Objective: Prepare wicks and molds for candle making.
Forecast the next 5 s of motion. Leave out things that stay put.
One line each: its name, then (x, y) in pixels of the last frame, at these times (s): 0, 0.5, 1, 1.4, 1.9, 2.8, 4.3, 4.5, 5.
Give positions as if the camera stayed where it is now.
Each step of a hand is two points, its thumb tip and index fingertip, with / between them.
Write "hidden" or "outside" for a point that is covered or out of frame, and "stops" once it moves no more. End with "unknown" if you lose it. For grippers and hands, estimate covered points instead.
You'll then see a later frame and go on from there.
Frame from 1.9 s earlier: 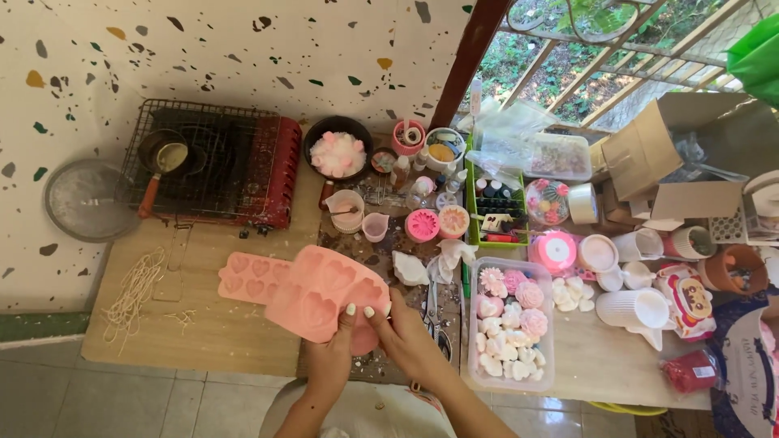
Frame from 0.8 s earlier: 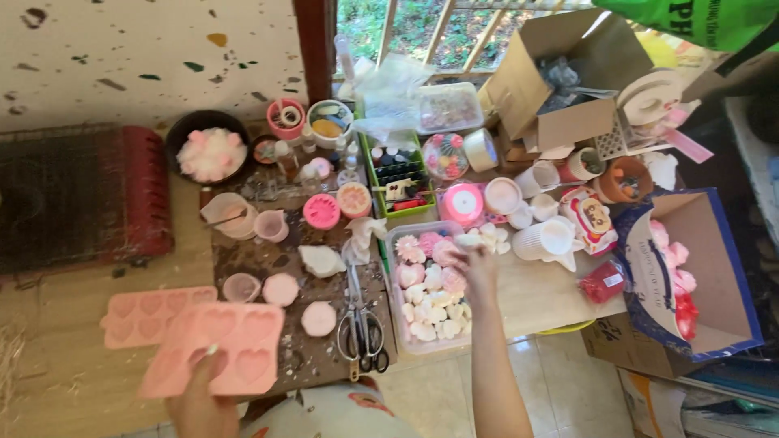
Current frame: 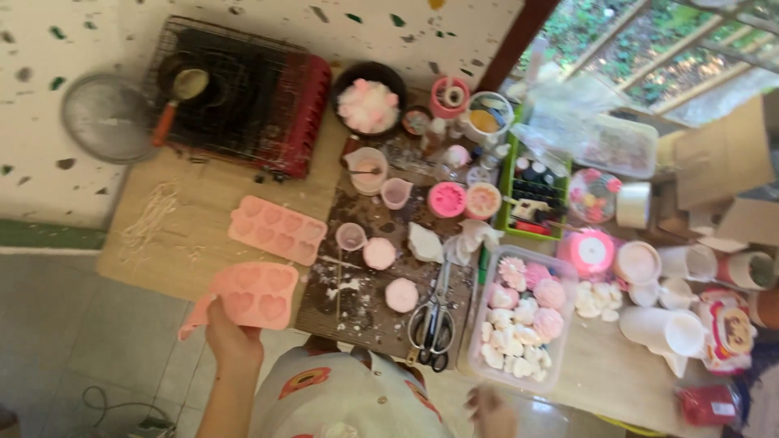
pink six-cavity heart silicone mold: (243, 297) (221, 281) (191, 267) (181, 250) (181, 250) (187, 260) outside outside outside
short wick piece: hidden hidden hidden (179, 230) (176, 230) (237, 264) (16, 271) outside (5, 261)
left hand: (211, 295)/(223, 283) (236, 285)/(242, 280) (278, 312)/(293, 316) (194, 369)/(201, 357) (157, 280)/(159, 277) (231, 253)/(225, 249) (38, 255)/(20, 253) (28, 261)/(15, 256) (6, 263)/outside
right hand: (480, 393)/(474, 398) (412, 357)/(409, 361) (246, 275)/(249, 273) (180, 234)/(180, 227) (180, 233)/(179, 227) (236, 264)/(239, 258) (35, 285)/outside (20, 281)/outside (23, 270)/outside

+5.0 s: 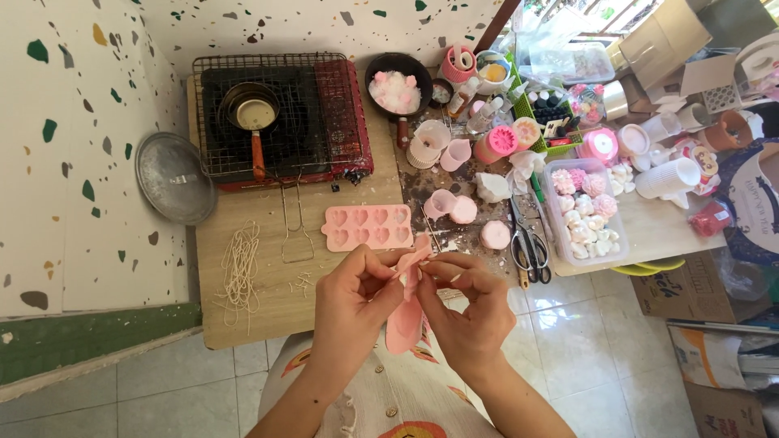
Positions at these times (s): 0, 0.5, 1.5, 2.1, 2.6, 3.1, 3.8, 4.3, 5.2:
pink six-cavity heart silicone mold: (408, 294) (406, 293) (372, 297) (360, 291) (363, 299) (250, 278) (185, 292) (281, 263) (370, 256)
short wick piece: (419, 266) (412, 270) (395, 263) (378, 263) hidden hidden hidden hidden hidden
left hand: (403, 277)/(387, 281) (402, 281)/(388, 283) (390, 267)/(381, 275) (372, 267)/(366, 275) (345, 265)/(346, 256) (252, 290)/(256, 270) (232, 326)/(223, 309) (311, 283)/(306, 262) (376, 282)/(372, 261)
right hand: (421, 273)/(460, 280) (420, 268)/(451, 281) (401, 266)/(426, 250) (387, 269)/(406, 257) (408, 266)/(410, 262) (364, 253)/(358, 256) (296, 300)/(298, 292) (409, 284)/(404, 275) (390, 282)/(425, 269)

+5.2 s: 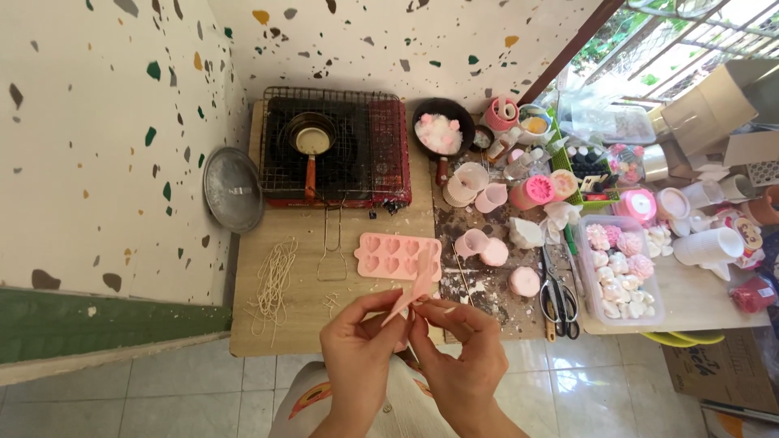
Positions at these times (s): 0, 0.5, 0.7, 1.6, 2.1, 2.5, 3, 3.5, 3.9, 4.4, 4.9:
pink six-cavity heart silicone mold: (414, 290) (413, 291) (411, 287) (421, 292) (432, 292) (437, 291) (443, 288) (444, 285) (448, 282) (442, 282) (439, 291)
short wick piece: (415, 305) (413, 305) (413, 302) (424, 306) (448, 314) (445, 305) (445, 301) (441, 301) (442, 303) stops
left hand: (401, 315)/(399, 293) (400, 314)/(398, 297) (400, 310)/(397, 293) (403, 309)/(402, 293) (416, 308)/(413, 280) (424, 306)/(414, 278) (429, 302)/(414, 281) (428, 302)/(414, 283) (432, 308)/(417, 283) (420, 300)/(406, 270) (423, 300)/(410, 267)
right hand: (416, 317)/(452, 309) (416, 310)/(441, 308) (423, 315)/(448, 313) (430, 316)/(459, 305) (456, 324)/(492, 300) (452, 313)/(492, 300) (444, 315)/(502, 306) (441, 316)/(495, 303) (439, 313)/(484, 304) (444, 309)/(480, 298) (453, 312)/(494, 295)

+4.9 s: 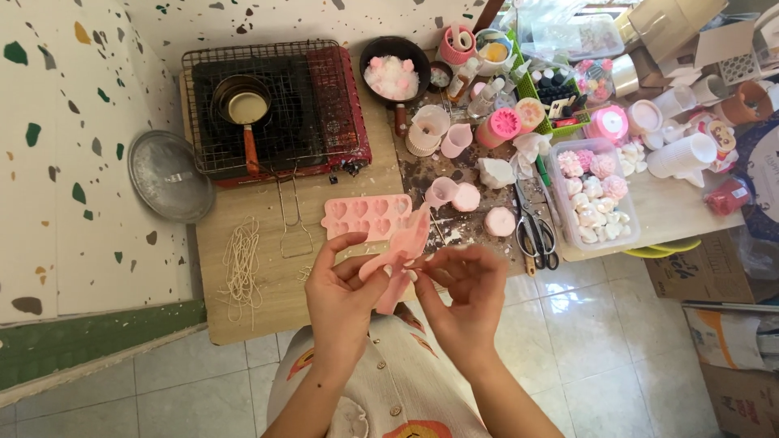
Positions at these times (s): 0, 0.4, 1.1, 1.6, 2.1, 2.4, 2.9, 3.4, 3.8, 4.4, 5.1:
pink six-cavity heart silicone mold: (399, 258) (402, 262) (393, 268) (399, 278) (404, 261) (416, 268) (408, 275) (405, 275) (407, 273) (403, 264) (412, 255)
long wooden skewer: (438, 231) (438, 231) (438, 231) (438, 231) (581, 281) (527, 341) (528, 337) (532, 329) (534, 324) (501, 360) (421, 260)
left hand: (384, 270)/(367, 237) (396, 275)/(378, 237) (378, 266)/(360, 233) (379, 272)/(360, 238) (388, 267)/(372, 230) (400, 274)/(384, 234) (402, 282)/(385, 237) (399, 278)/(389, 241) (398, 277)/(391, 243) (396, 276)/(383, 232) (393, 258)/(392, 243)
right hand: (417, 277)/(456, 254) (413, 270)/(454, 249) (419, 254)/(430, 244) (454, 258)/(458, 253) (493, 289)/(494, 284) (446, 301)/(460, 302) (442, 301)/(456, 301) (442, 297)/(456, 294) (442, 295)/(457, 291) (421, 287)/(432, 290) (417, 271)/(424, 255)

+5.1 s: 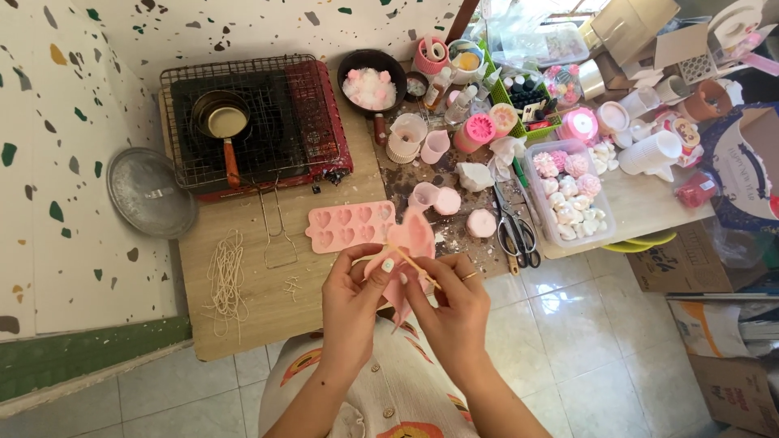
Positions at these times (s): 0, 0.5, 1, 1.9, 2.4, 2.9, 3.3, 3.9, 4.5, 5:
pink six-cavity heart silicone mold: (404, 260) (405, 255) (401, 255) (392, 248) (375, 266) (334, 261) (203, 295) (201, 333) (232, 303) (190, 318)
long wooden skewer: (414, 264) (402, 233) (407, 223) (375, 237) (457, 222) (453, 176) (414, 241) stops
left hand: (386, 264)/(384, 250) (388, 267)/(380, 249) (387, 261)/(378, 247) (373, 259)/(371, 250) (336, 251)/(344, 244) (297, 268)/(318, 250) (102, 339)/(146, 282) (141, 371)/(161, 323) (233, 311)/(220, 303) (212, 313)/(194, 307)
right hand: (410, 276)/(416, 260) (402, 272)/(408, 260) (399, 272)/(400, 264) (389, 269)/(390, 265) (424, 265)/(422, 251) (438, 224)/(425, 233) (450, 258)/(459, 257) (300, 289)/(300, 287) (291, 288)/(288, 281) (317, 279)/(312, 276)

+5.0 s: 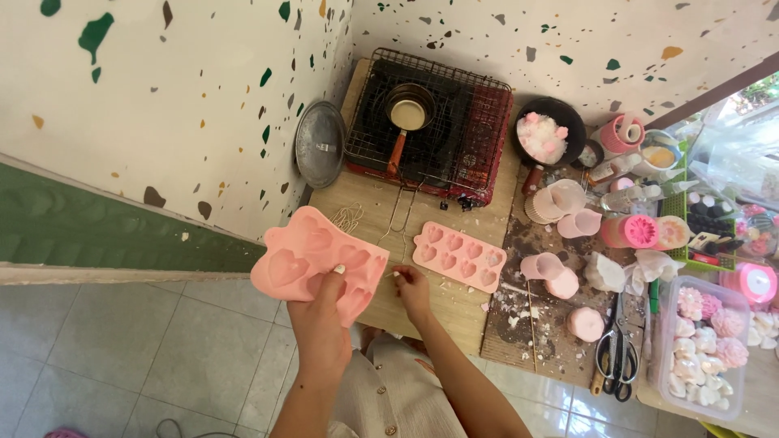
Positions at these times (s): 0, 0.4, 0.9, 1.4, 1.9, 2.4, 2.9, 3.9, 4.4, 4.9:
pink six-cavity heart silicone mold: (320, 264) (372, 258) (426, 266) (450, 274) (452, 276) (453, 281) (455, 284) (468, 299) (481, 300) (483, 294)
short wick piece: (396, 273) (471, 300) (482, 304) (491, 307) (493, 309) (495, 311) (498, 329) (514, 336) (520, 333) hidden
left hand: (339, 271)/(326, 255) (400, 275)/(383, 252) (457, 290)/(454, 261) (476, 300)/(471, 275) (469, 309)/(469, 287) (472, 315)/(472, 293) (472, 317)/(467, 289) (493, 331)/(492, 292) (506, 337)/(501, 295) (501, 315)/(495, 287)
right hand: (398, 276)/(394, 269) (473, 302)/(471, 297) (477, 310)/(495, 313) (492, 307)/(517, 317) (494, 312)/(515, 319) (494, 317)/(519, 323) (504, 342)/(518, 336) (523, 351)/(540, 342) (527, 339)/(569, 340) (544, 346)/(546, 344)

